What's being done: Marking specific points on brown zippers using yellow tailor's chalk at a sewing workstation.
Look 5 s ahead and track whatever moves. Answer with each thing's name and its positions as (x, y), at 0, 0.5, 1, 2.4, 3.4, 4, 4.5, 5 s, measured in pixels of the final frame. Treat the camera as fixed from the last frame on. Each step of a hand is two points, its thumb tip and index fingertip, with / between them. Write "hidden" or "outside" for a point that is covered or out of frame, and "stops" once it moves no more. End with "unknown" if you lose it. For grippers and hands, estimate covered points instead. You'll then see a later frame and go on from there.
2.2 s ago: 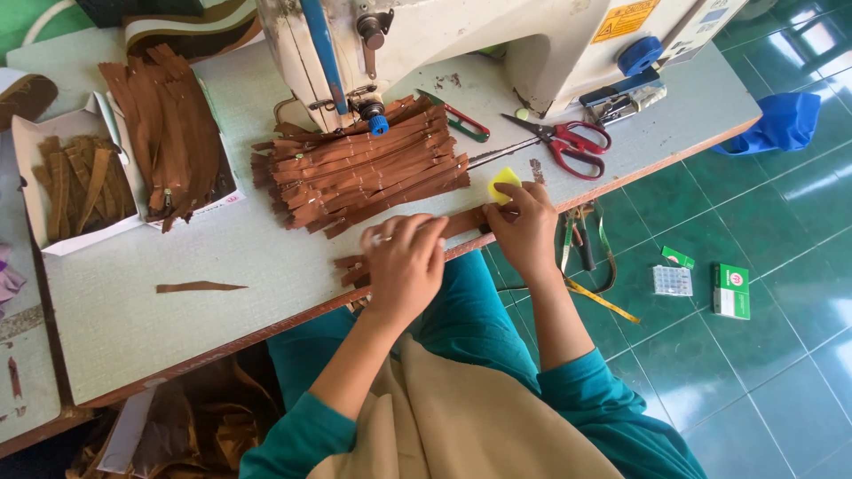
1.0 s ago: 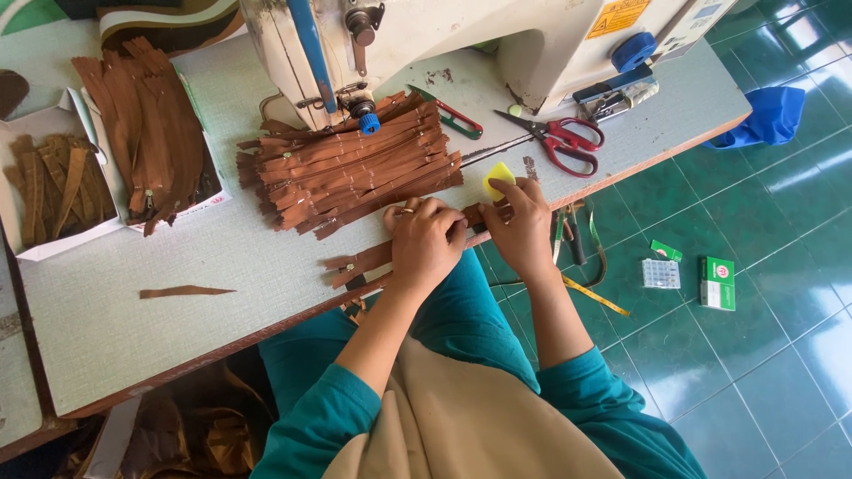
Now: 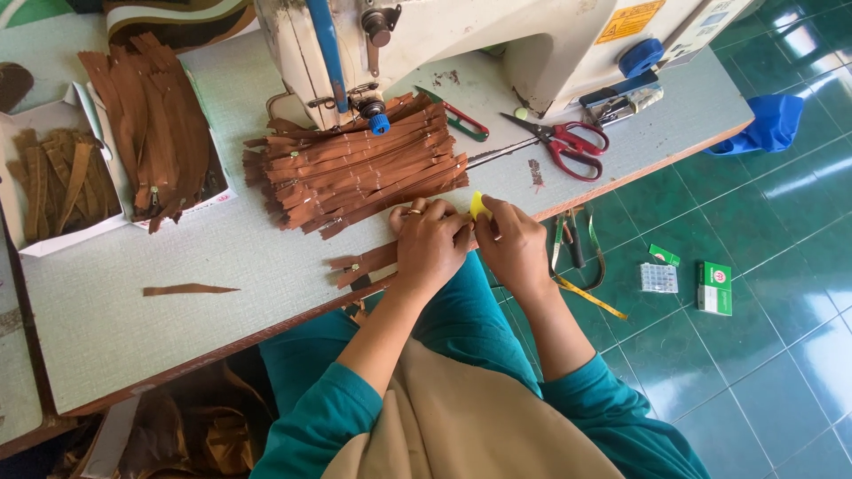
yellow tailor's chalk: (477, 206) (491, 220) (480, 221) (468, 214) (437, 235) (433, 245) (436, 210) (415, 230)
brown zipper: (406, 247) (410, 248) (409, 246) (424, 238) (418, 240) (417, 241) (414, 244) (405, 247)
left hand: (473, 221)/(469, 222) (470, 221)/(471, 222) (473, 223)/(470, 221) (408, 248)/(412, 243) (408, 250)/(414, 244) (406, 248)/(417, 243) (398, 253)/(410, 248) (388, 264)/(399, 253)
right hand: (482, 214)/(483, 198) (497, 230)/(500, 212) (487, 232)/(487, 221) (480, 229)/(473, 193) (442, 243)/(445, 223) (436, 256)/(438, 238) (437, 218)/(441, 194) (421, 236)/(420, 214)

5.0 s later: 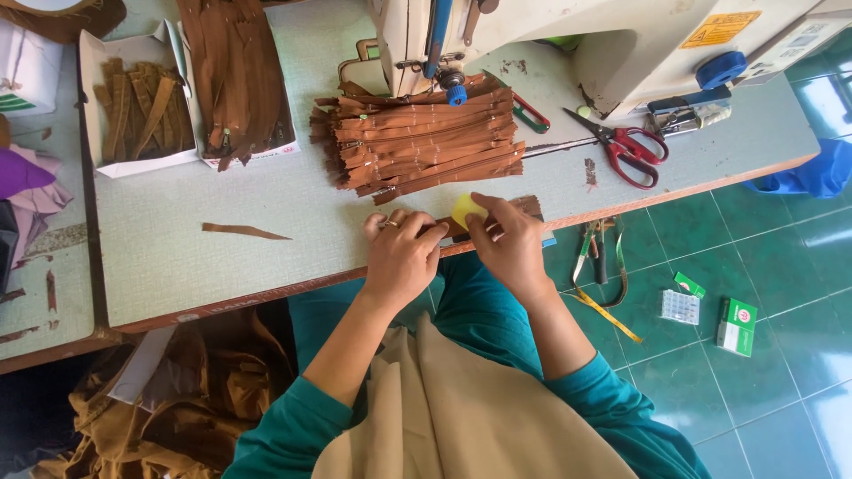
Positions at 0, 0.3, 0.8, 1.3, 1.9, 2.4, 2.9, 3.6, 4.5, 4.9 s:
yellow tailor's chalk: (467, 210) (458, 214) (468, 227) (462, 235) (469, 197) (443, 213) (418, 216) (522, 197) (533, 94) (528, 177)
brown zipper: (453, 226) (450, 228) (452, 226) (452, 225) (440, 229) (428, 233) (431, 232) (446, 228) (436, 128) hidden
left hand: (433, 241)/(446, 231) (434, 241)/(447, 231) (434, 240)/(447, 232) (434, 239)/(447, 230) (399, 238)/(410, 229) (402, 236)/(405, 235) (401, 235)/(405, 237) (403, 244)/(407, 237) (356, 149)/(346, 132) (266, 153)/(269, 148)
right hand: (472, 217)/(474, 196) (462, 222)/(461, 202) (472, 233)/(477, 216) (463, 241)/(466, 224) (474, 202)/(472, 174) (443, 221)/(443, 193) (425, 222)/(422, 200) (520, 211)/(511, 200) (514, 120)/(524, 98) (515, 192)/(519, 177)

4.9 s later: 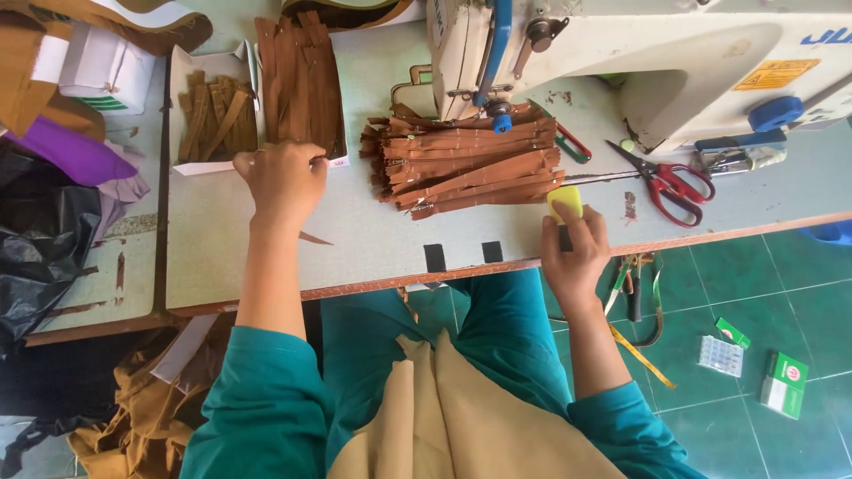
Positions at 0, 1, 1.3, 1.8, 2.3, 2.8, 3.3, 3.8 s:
yellow tailor's chalk: (564, 204) (486, 221) (554, 219) (612, 217) (601, 211) (616, 211) stops
brown zipper: hidden (464, 251) (489, 255) (490, 249) (481, 249) (489, 249) stops
left hand: (318, 162)/(320, 158) (449, 238)/(463, 214) (443, 254)/(449, 249) (454, 249)/(443, 230) (441, 254)/(437, 253) (450, 258)/(449, 254) (454, 258)/(455, 255) (441, 256)/(439, 255)
right hand: (550, 217)/(556, 203) (469, 276)/(487, 227) (540, 247)/(546, 218) (577, 234)/(605, 216) (564, 232)/(596, 210) (578, 231)/(609, 210) stops

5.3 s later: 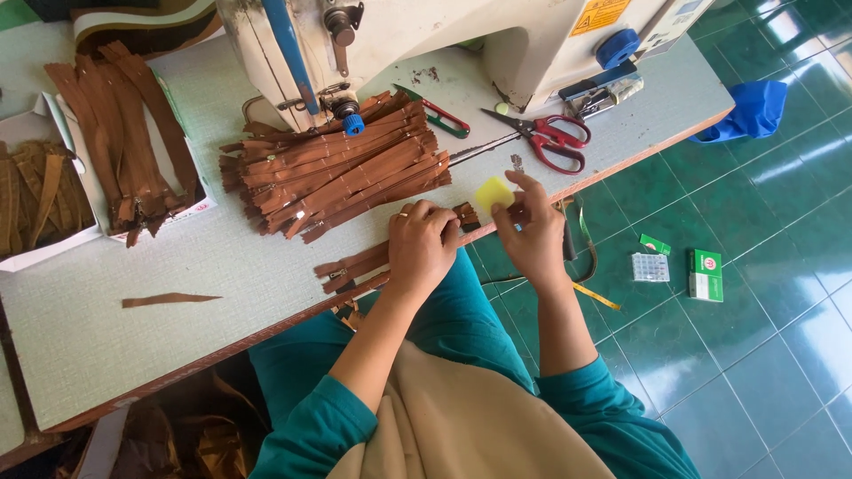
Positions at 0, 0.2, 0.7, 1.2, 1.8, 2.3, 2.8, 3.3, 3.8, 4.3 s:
yellow tailor's chalk: (494, 196) (476, 203) (462, 207) (479, 208) (466, 224) (478, 220) (463, 188) (464, 188) (417, 225) (407, 225)
left hand: (455, 221)/(454, 218) (456, 221)/(453, 216) (457, 223)/(455, 220) (455, 221)/(455, 217) (456, 222)/(455, 218) (455, 220)/(454, 215) (441, 229)/(446, 219) (400, 242)/(403, 239) stops
right hand: (499, 208)/(510, 173) (483, 214)/(482, 186) (466, 215)/(461, 193) (486, 216)/(484, 195) (472, 234)/(468, 216) (486, 229)/(477, 207) (476, 197)/(474, 170) (473, 199)/(472, 171) (424, 233)/(422, 210) (415, 235)/(412, 215)

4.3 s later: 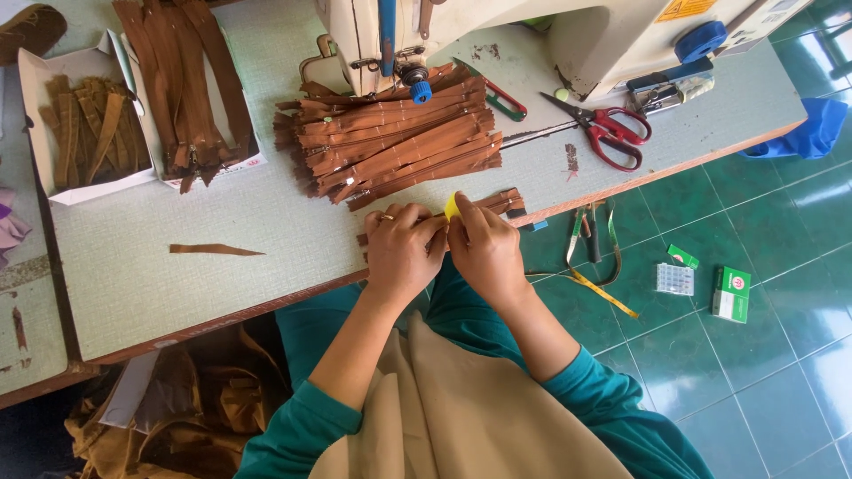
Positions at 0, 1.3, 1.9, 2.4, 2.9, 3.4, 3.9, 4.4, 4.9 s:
yellow tailor's chalk: (453, 206) (471, 185) (464, 189) (437, 220) (430, 220) (445, 230) (439, 240) (443, 195) (444, 194)
brown zipper: (442, 224) (448, 222) (439, 227) (433, 225) (433, 226) (434, 225) (433, 225) (433, 227) (414, 235)
left hand: (446, 223)/(447, 223) (443, 225)/(443, 225) (418, 233)/(423, 229) (425, 230)/(422, 234) (424, 231)/(419, 237) (424, 228)/(422, 234) (423, 227)/(420, 235) (420, 232)/(421, 234) (366, 254)/(375, 249)
right hand: (459, 218)/(459, 197) (475, 196)/(480, 169) (468, 196)/(470, 173) (448, 228)/(446, 211) (438, 231)/(438, 217) (453, 242)/(457, 227) (447, 250)/(448, 239) (447, 203)/(455, 181) (450, 203)/(456, 179)

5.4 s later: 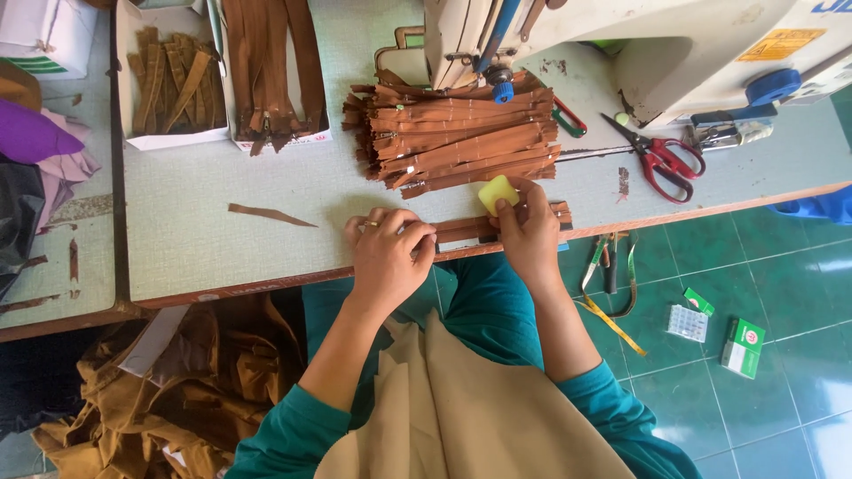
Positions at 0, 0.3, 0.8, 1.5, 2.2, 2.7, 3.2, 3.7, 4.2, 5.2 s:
yellow tailor's chalk: (497, 194) (496, 195) (465, 216) (450, 218) (449, 240) (591, 196) (574, 207) (583, 181) (599, 178) (598, 185)
brown zipper: (461, 230) (460, 230) (459, 229) (462, 228) (467, 227) (481, 228) (483, 245) (477, 220) stops
left hand: (430, 232)/(431, 234) (430, 234)/(430, 233) (433, 232)/(432, 236) (429, 229)/(431, 237) (434, 230)/(434, 237) (445, 248)/(437, 233) (434, 249)/(430, 244) (432, 228)/(424, 231) (434, 230)/(424, 228) (470, 214)/(470, 202)
right hand: (502, 204)/(512, 181) (500, 206)/(510, 182) (472, 226)/(480, 199) (453, 228)/(458, 209) (452, 252)/(457, 234) (581, 216)/(582, 198) (561, 229)/(568, 212) (556, 204)/(573, 186) (565, 199)/(593, 181) (561, 207)/(592, 186)

